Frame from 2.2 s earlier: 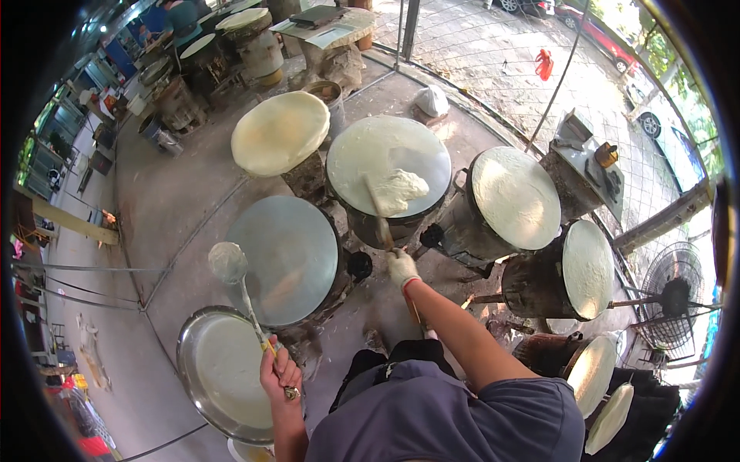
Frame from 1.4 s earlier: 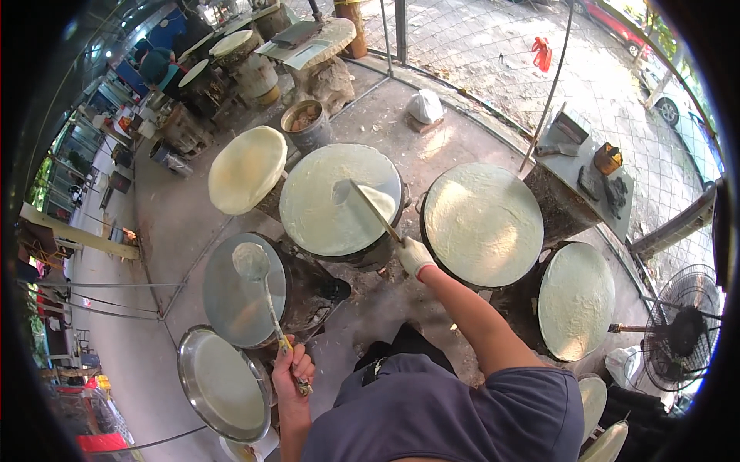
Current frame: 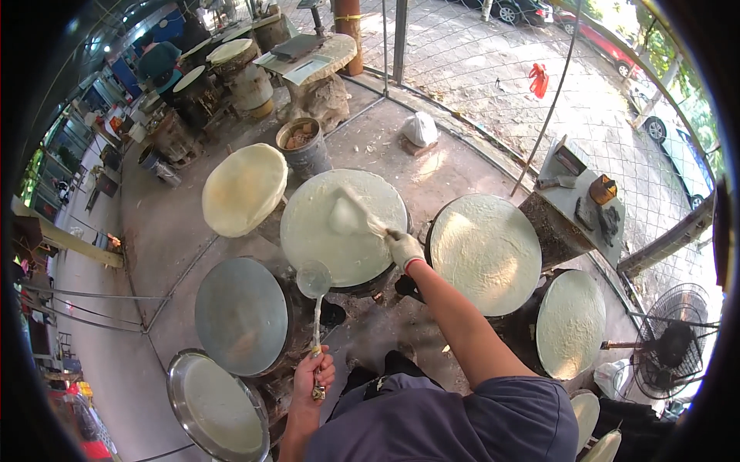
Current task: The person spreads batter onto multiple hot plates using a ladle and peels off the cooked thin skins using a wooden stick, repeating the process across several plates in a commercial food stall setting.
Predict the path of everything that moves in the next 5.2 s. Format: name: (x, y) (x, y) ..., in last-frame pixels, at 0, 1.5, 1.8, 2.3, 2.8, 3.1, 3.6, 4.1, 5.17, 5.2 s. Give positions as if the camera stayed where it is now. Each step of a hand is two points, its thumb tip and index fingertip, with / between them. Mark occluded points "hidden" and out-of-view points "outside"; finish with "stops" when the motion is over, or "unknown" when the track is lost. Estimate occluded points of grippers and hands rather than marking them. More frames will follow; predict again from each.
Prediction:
long-handled metal ladle: (317, 323) (280, 356) (225, 327) (231, 305) (205, 315) (201, 324) (202, 335) (189, 367) (235, 387) (240, 387)
flat wooden stick: (379, 229) (397, 257) (329, 291) (279, 311) (266, 312) (248, 307) (243, 306) (241, 317) (265, 314) (262, 302)
left hand: (318, 354)/(326, 348) (299, 373)/(302, 369) (256, 365)/(252, 357) (243, 333)/(233, 327) (215, 348)/(204, 330) (206, 362)/(197, 342) (205, 379)/(198, 358) (212, 397)/(197, 385) (262, 413)/(257, 413) (270, 414)/(263, 412)
right hand: (389, 239)/(389, 236) (394, 261)/(393, 266) (338, 302)/(335, 291) (285, 326)/(289, 315) (266, 319)/(269, 314) (258, 317)/(261, 312) (251, 316)/(254, 312) (249, 312)/(252, 310) (261, 311)/(271, 310) (258, 302)/(268, 303)

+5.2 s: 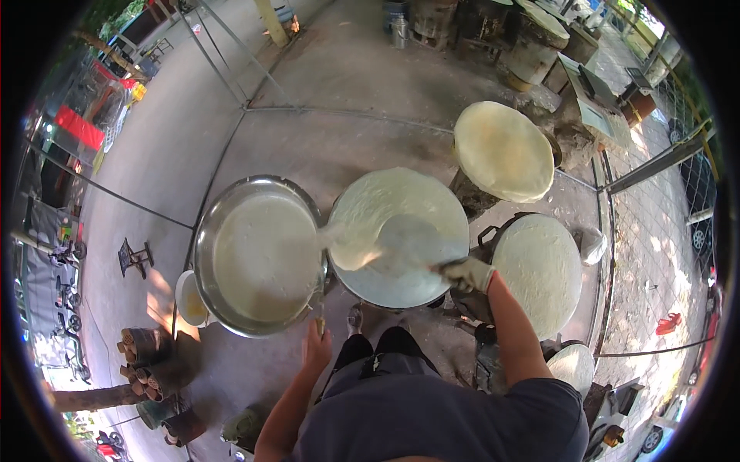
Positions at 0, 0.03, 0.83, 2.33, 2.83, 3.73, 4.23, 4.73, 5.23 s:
long-handled metal ladle: (324, 281) (327, 284) (333, 314) (236, 343) (313, 362) (306, 339) (307, 334) (319, 333) (343, 350)
flat wooden stick: (432, 268) (441, 257) (434, 265) (370, 323) (436, 316) (453, 296) (424, 324) (425, 275) (435, 270)
left hand: (322, 329)/(315, 320) (327, 335)/(321, 325) (323, 365)/(319, 354) (243, 381)/(249, 372) (316, 399)/(325, 387) (303, 378)/(310, 366) (299, 371)/(306, 361) (315, 370)/(319, 360) (339, 380)/(345, 375)
right hand: (432, 262)/(441, 272) (439, 253)/(444, 263) (431, 274)/(435, 282) (371, 339)/(371, 337) (436, 328)/(436, 328) (442, 300)/(446, 289) (422, 337)/(427, 327) (428, 290)/(431, 280) (441, 283)/(439, 276)

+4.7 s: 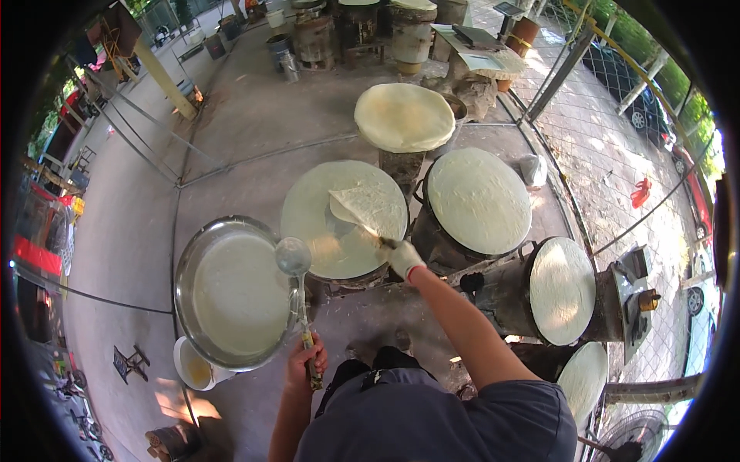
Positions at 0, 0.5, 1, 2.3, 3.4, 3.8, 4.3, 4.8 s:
long-handled metal ladle: (303, 310) (333, 320) (319, 284) (495, 419) outside outside stops
flat wooden stick: (379, 237) (385, 228) (403, 262) outside outside outside outside outside
left hand: (314, 347)/(315, 337) (342, 350)/(345, 345) (338, 310)/(335, 312) (472, 429)/(473, 430) outside outside stops
right hand: (387, 247)/(387, 240) (394, 235)/(392, 232) (409, 265)/(404, 264) outside outside outside outside outside

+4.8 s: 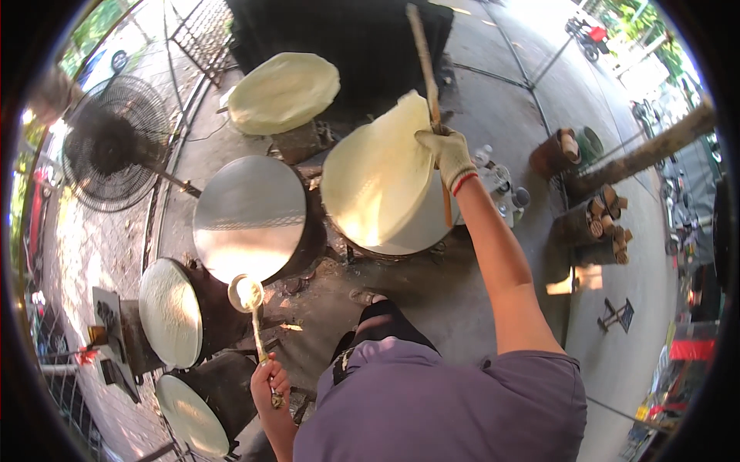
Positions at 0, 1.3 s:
long-handled metal ladle: (258, 337) (246, 359)
flat wooden stick: (435, 115) (279, 119)
thin round cooked skin: (377, 176) (273, 92)
right hand: (417, 135)/(418, 137) (284, 116)/(282, 116)

